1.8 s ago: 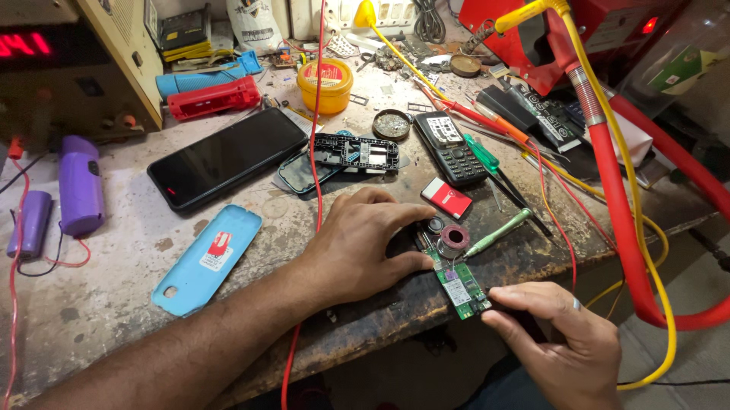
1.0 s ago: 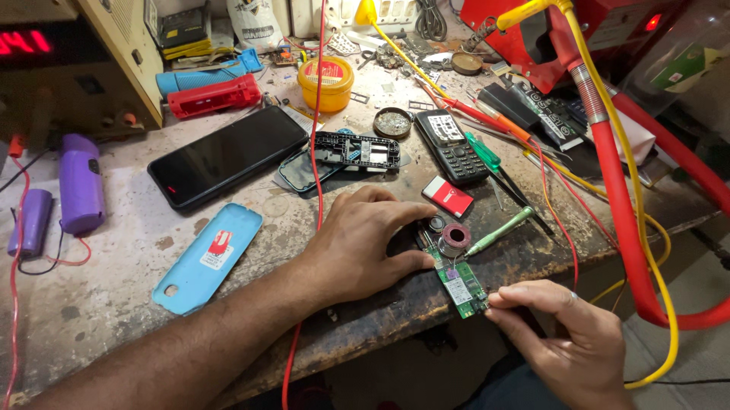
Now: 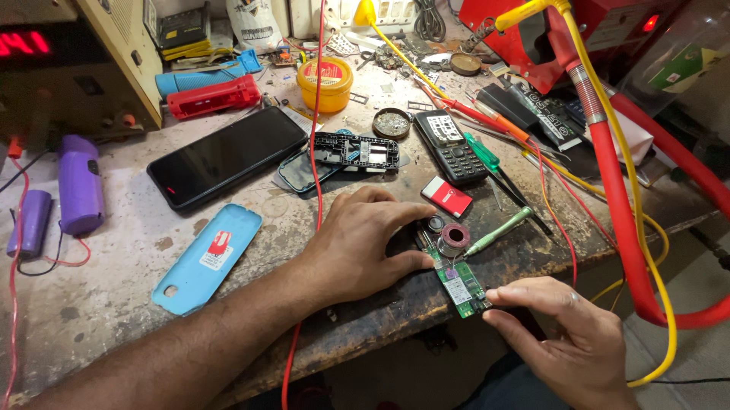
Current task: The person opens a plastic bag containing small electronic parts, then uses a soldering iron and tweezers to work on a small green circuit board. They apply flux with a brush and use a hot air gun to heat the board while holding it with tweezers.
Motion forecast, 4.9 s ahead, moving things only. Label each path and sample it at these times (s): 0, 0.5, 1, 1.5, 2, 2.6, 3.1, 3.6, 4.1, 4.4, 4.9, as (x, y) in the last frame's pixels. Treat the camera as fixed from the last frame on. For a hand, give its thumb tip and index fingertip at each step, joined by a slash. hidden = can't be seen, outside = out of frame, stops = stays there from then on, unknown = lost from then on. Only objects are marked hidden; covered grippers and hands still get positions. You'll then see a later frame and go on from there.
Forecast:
hot air gun with red handle and hose: (562, 40) (562, 40) (562, 40) (562, 40) (562, 40) (562, 40) (562, 40) (576, 1) outside outside (653, 393)
black tweezers: (519, 198) (519, 198) (519, 198) (519, 198) (519, 198) (519, 198) (519, 198) (519, 198) (519, 198) (531, 198) (639, 89)
left hand: (434, 269)/(432, 212) (433, 271)/(432, 214) (433, 271)/(433, 214) (433, 271)/(433, 214) (433, 271)/(434, 213) (432, 266)/(434, 209) (422, 261)/(425, 184) (432, 197)/(439, 174) (512, 183)/(528, 175) (516, 179)/(520, 181) (612, 146)/(625, 130)
right hand: (490, 319)/(504, 291) (492, 320)/(506, 289) (493, 318)/(506, 288) (493, 317)/(504, 290) (492, 319)/(504, 294) (559, 260)/(565, 243) (648, 68)/(640, 61) (552, 42)/(597, 21) outside outside (627, 353)/(666, 323)

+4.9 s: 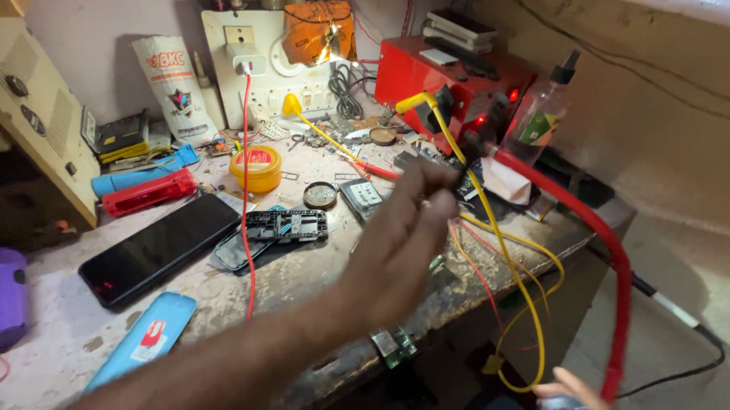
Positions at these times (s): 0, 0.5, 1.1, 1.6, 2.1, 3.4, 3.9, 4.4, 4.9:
hot air gun with red handle and hose: (565, 403) (460, 404) outside outside (420, 389) (414, 380) stops
black tweezers: (470, 162) (447, 254) (432, 266) (403, 253) (364, 259) (373, 259) (375, 254) stops
left hand: (440, 210)/(450, 197) (445, 290)/(462, 265) (430, 303)/(444, 293) (411, 297)/(426, 282) (377, 292)/(386, 278) (385, 292)/(389, 276) (385, 283)/(387, 268) (383, 282)/(389, 269) (386, 286)/(391, 276)
right hand: (547, 372)/(570, 336) outside/(464, 363) outside outside (391, 391)/(407, 388) (385, 386)/(394, 377) (389, 387)/(398, 374) (386, 385)/(393, 368) (386, 383)/(390, 369)

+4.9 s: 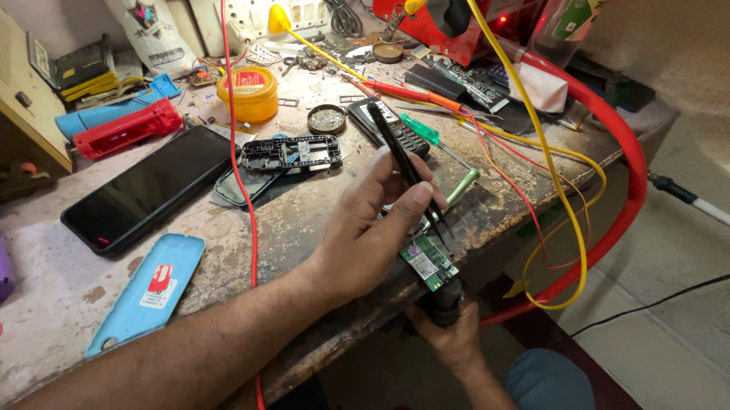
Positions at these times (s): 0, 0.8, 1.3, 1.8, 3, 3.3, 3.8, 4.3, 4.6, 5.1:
black tweezers: (405, 166) (410, 190) (374, 169) (375, 170) (381, 171) (384, 171) (387, 174) (391, 179) (396, 180) (398, 184)
left hand: (424, 195)/(427, 184) (430, 224)/(435, 195) (387, 187)/(394, 176) (397, 193)/(399, 171) (403, 193)/(401, 176) (407, 195)/(406, 177) (410, 199)/(409, 181) (412, 203)/(409, 186) stops
right hand: (411, 310)/(415, 296) (414, 312)/(420, 301) (416, 314)/(425, 316) (412, 314)/(416, 310) (414, 315)/(414, 304) (415, 311)/(415, 303) (412, 313)/(414, 302) (416, 320)/(423, 312) stops

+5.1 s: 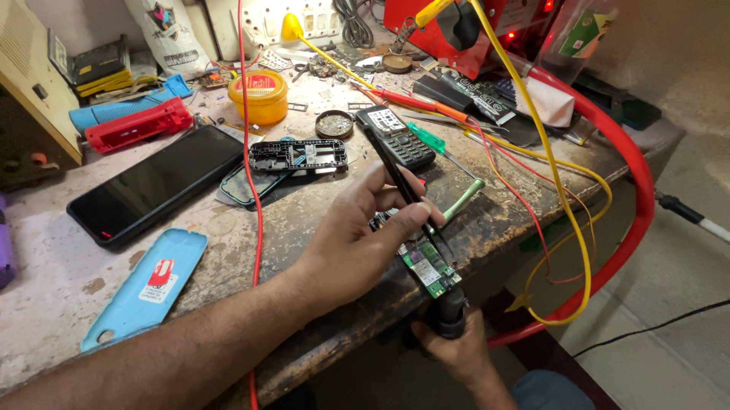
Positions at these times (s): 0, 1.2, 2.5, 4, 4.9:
black tweezers: (406, 189) (415, 196) (420, 199) (424, 204) (427, 206)
left hand: (422, 212)/(421, 193) (429, 226)/(426, 209) (435, 227)/(434, 208) (440, 232)/(442, 207) (441, 234)/(440, 216)
right hand: (416, 328)/(423, 319) (418, 332)/(426, 327) (410, 325)/(416, 306) (415, 326)/(425, 314) (415, 328)/(424, 317)

